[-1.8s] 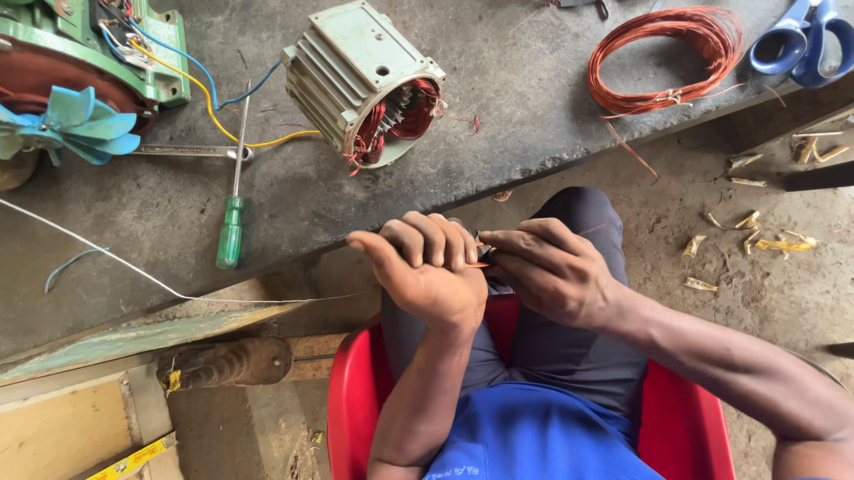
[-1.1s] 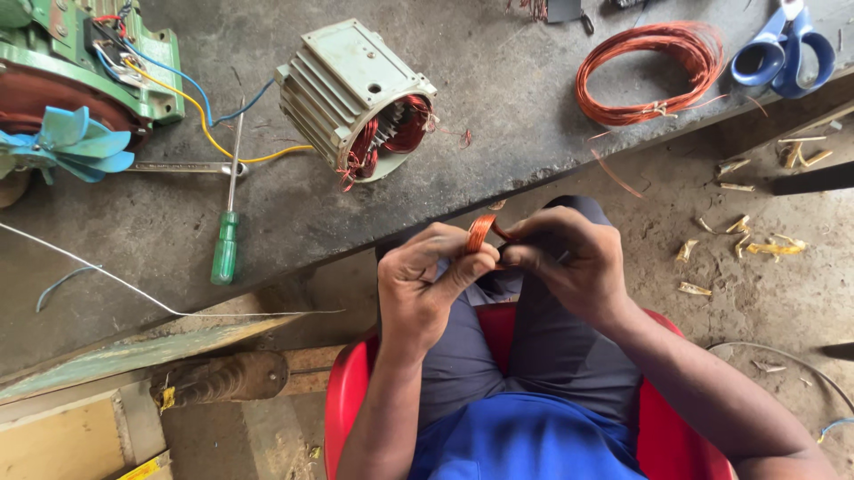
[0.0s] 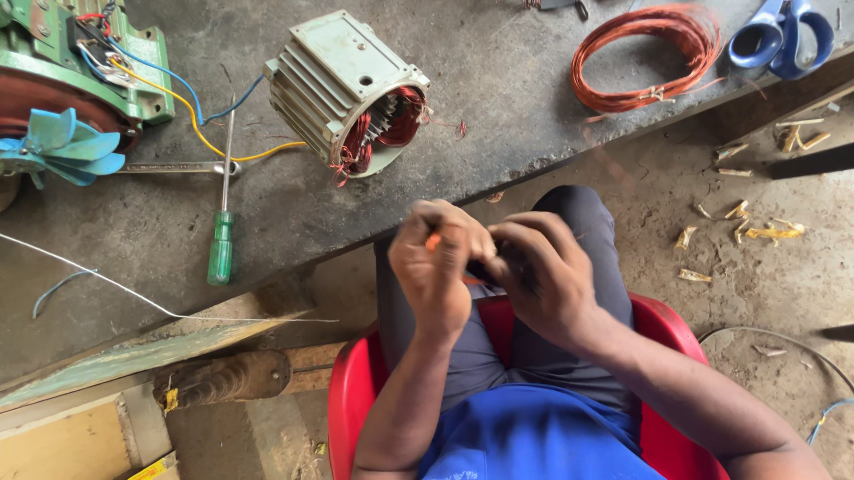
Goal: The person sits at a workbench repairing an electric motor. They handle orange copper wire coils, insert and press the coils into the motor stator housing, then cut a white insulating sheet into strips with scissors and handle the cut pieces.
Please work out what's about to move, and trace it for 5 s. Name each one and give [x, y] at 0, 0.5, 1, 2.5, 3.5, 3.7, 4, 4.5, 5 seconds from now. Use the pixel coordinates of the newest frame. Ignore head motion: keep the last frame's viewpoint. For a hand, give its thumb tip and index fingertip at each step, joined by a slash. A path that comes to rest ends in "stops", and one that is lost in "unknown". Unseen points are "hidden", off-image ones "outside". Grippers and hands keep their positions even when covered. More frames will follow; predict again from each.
small bundle of copper wire coils: [464, 253] [461, 258] [459, 252] [517, 221] [535, 215] [542, 223] [545, 215] [528, 228] [521, 228]
left hand: [456, 230]/[461, 235] [365, 266]/[413, 258] [353, 228]/[408, 241] [511, 250]/[506, 220] [519, 262]/[508, 234] [531, 266]/[515, 242] [518, 265]/[508, 237] [512, 262]/[490, 228] [542, 260]/[487, 218]
right hand: [493, 258]/[504, 231] [470, 264]/[477, 248] [475, 277]/[477, 251] [516, 259]/[520, 251] [557, 227]/[538, 216] [536, 238]/[528, 227] [546, 215]/[535, 211] [542, 259]/[549, 241] [555, 239]/[561, 239]

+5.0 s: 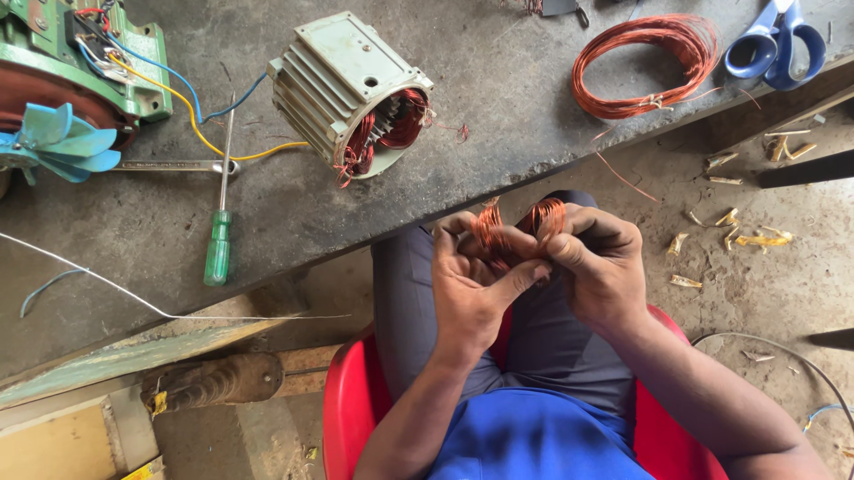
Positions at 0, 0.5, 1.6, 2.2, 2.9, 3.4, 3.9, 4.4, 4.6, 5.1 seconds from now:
small bundle of copper wire coils: [519, 232] [523, 232] [506, 233] [553, 222] [505, 224] [526, 223] [600, 201] [572, 203] [556, 210] [570, 221]
pale green finned stator housing: [350, 96] [350, 96] [350, 96] [350, 96] [350, 96] [350, 96] [350, 96] [350, 96] [351, 105] [324, 125]
left hand: [539, 264]/[485, 221] [524, 261]/[493, 225] [505, 244]/[506, 232] [456, 233]/[485, 220] [489, 250]/[485, 227] [492, 266]/[478, 244] [470, 207]/[438, 179] [418, 72]/[417, 51] [425, 78]/[383, 36] [318, 166]/[276, 92]
right hand: [552, 243]/[557, 244] [544, 253]/[537, 247] [525, 260]/[524, 242] [585, 233]/[577, 231] [500, 287]/[498, 273] [531, 261]/[533, 254] [558, 252]/[559, 236] [539, 247]/[537, 238] [525, 254]/[523, 244] [534, 264]/[529, 248]

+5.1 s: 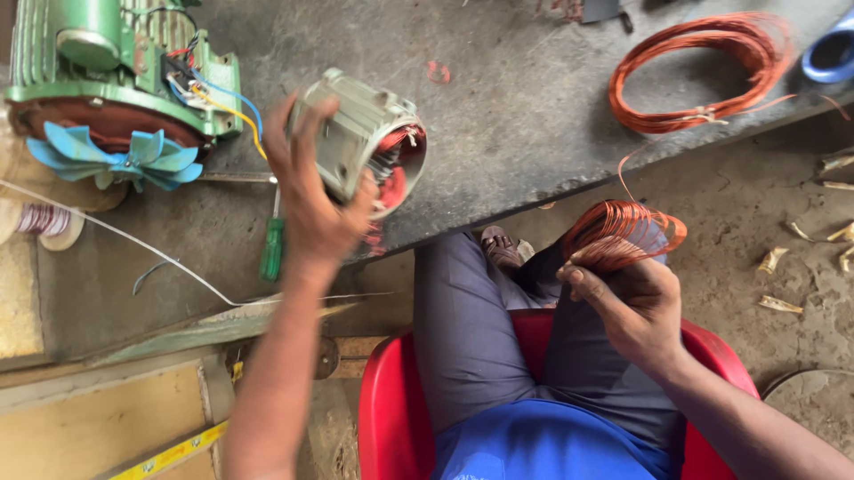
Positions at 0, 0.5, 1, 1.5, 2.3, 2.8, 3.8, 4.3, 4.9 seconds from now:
small bundle of copper wire coils: [622, 233] [653, 228] [612, 240] [583, 250] [521, 198] [505, 179] [517, 194] [498, 194] [496, 199]
pale green finned stator housing: [358, 144] [438, 139] [446, 140] [429, 147] [435, 154] [434, 155] [415, 182] [406, 189] [399, 197]
left hand: [365, 174]/[327, 108] [481, 171]/[430, 111] [421, 183]/[369, 116] [392, 194]/[385, 134] [401, 208]/[392, 144] [379, 216]/[399, 181] [380, 198]/[398, 174] [371, 203]/[388, 176] [369, 213]/[384, 186]
right hand: [579, 277]/[575, 259] [598, 264]/[598, 244] [562, 276]/[556, 265] [542, 288]/[537, 278] [537, 238]/[530, 210] [518, 220]/[516, 190] [536, 230]/[532, 190] [513, 237]/[531, 220] [499, 239]/[521, 233]

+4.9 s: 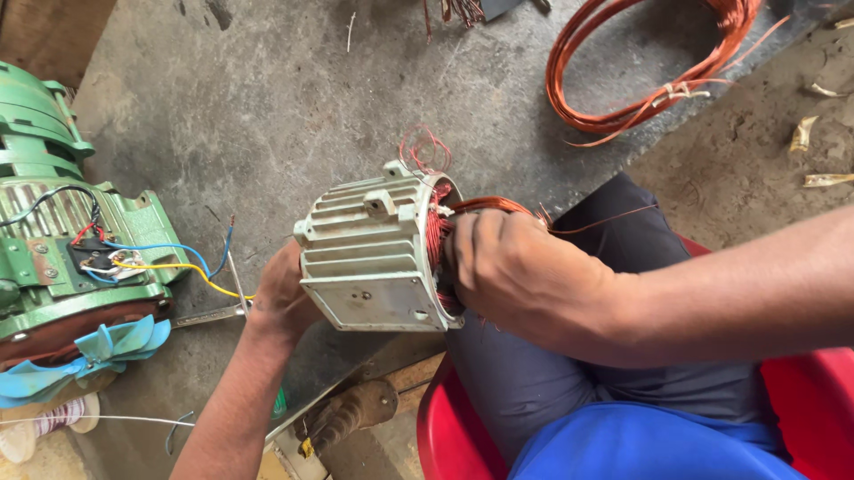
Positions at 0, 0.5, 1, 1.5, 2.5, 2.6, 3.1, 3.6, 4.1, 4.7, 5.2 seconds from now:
small bundle of copper wire coils: [478, 217] [470, 225] [461, 233] [453, 232] [458, 252] [458, 249] hidden hidden hidden [450, 241] [433, 216]
pale green finned stator housing: [379, 252] [381, 259] [374, 264] [370, 271] [369, 294] [370, 294] [374, 301] [374, 300] [378, 297] [374, 296] [500, 133]
left hand: [359, 268]/[362, 237] [360, 266]/[364, 245] [346, 275]/[350, 252] [350, 293]/[344, 275] [347, 315]/[338, 287] [351, 313]/[340, 288] [357, 317]/[340, 284] [367, 321]/[348, 291] [365, 320]/[349, 279] [316, 281]/[341, 277] [409, 156]/[413, 120]
right hand: [497, 258]/[518, 244] [499, 291]/[474, 244] [475, 283]/[454, 257] [470, 289]/[442, 250] [471, 318]/[440, 285] [472, 319]/[440, 279] [469, 321]/[460, 280] [452, 296]/[459, 266] [529, 350]/[517, 319] [514, 311]/[444, 267] [557, 229]/[543, 179]

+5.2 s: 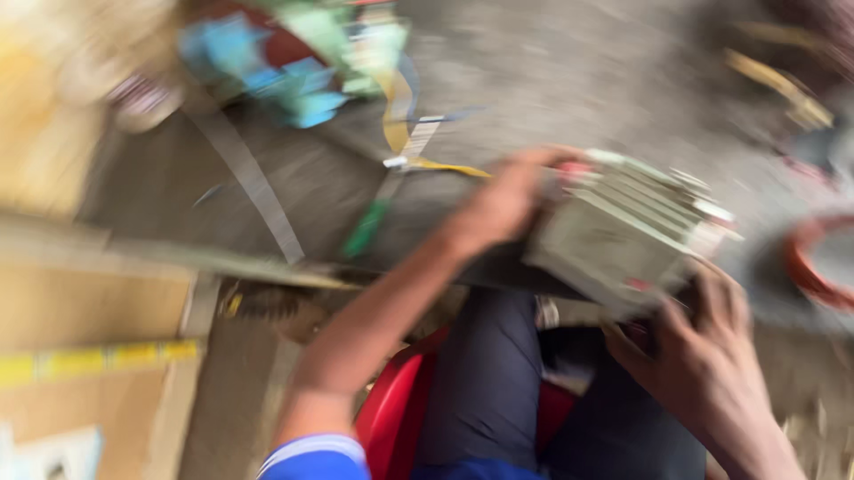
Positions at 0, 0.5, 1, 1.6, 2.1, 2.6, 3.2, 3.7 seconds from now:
small bundle of copper wire coils: [598, 238] [584, 217] [573, 200] [569, 202] [566, 213] [566, 221] [543, 219] [567, 222]
pale green finned stator housing: [627, 233] [628, 202] [515, 162] [503, 164] [514, 174] [524, 183] [477, 183] [485, 173]
left hand: [548, 185]/[577, 166] [566, 148]/[594, 117] [485, 107]/[509, 100] [478, 137]/[499, 118] [486, 108]/[509, 126] [501, 159]/[525, 133] [458, 120]/[477, 138] [423, 156]/[446, 105]
right hand: [614, 331]/[643, 290] [625, 279]/[641, 233] [511, 253]/[557, 195] [504, 249]/[550, 195] [519, 257]/[548, 211] [522, 263]/[549, 218] [495, 279]/[524, 219] [573, 393]/[614, 344]

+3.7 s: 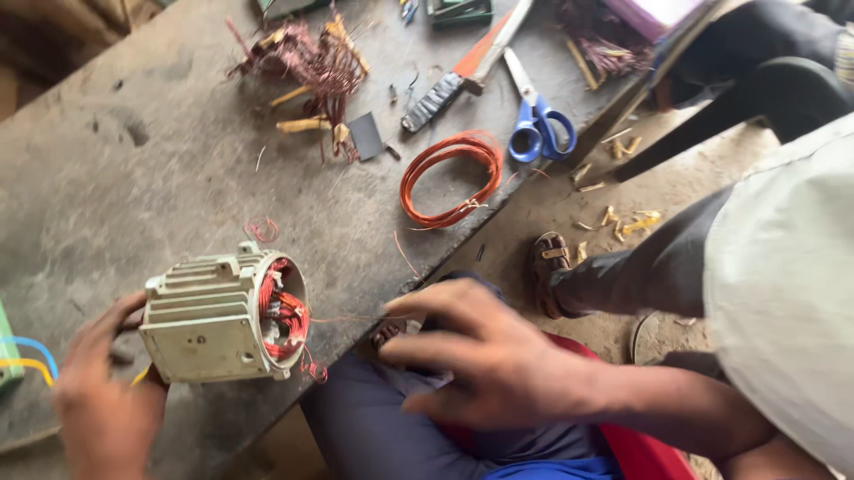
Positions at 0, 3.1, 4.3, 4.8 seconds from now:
pale green finned stator housing: [223, 316] [242, 312] stops
white insulating sheet: hidden outside hidden [158, 224]
left hand: [163, 350]/[132, 300] [238, 363]/[172, 343] [220, 316]/[134, 320] [74, 281]/outside
right hand: [420, 407]/[397, 355] outside unknown

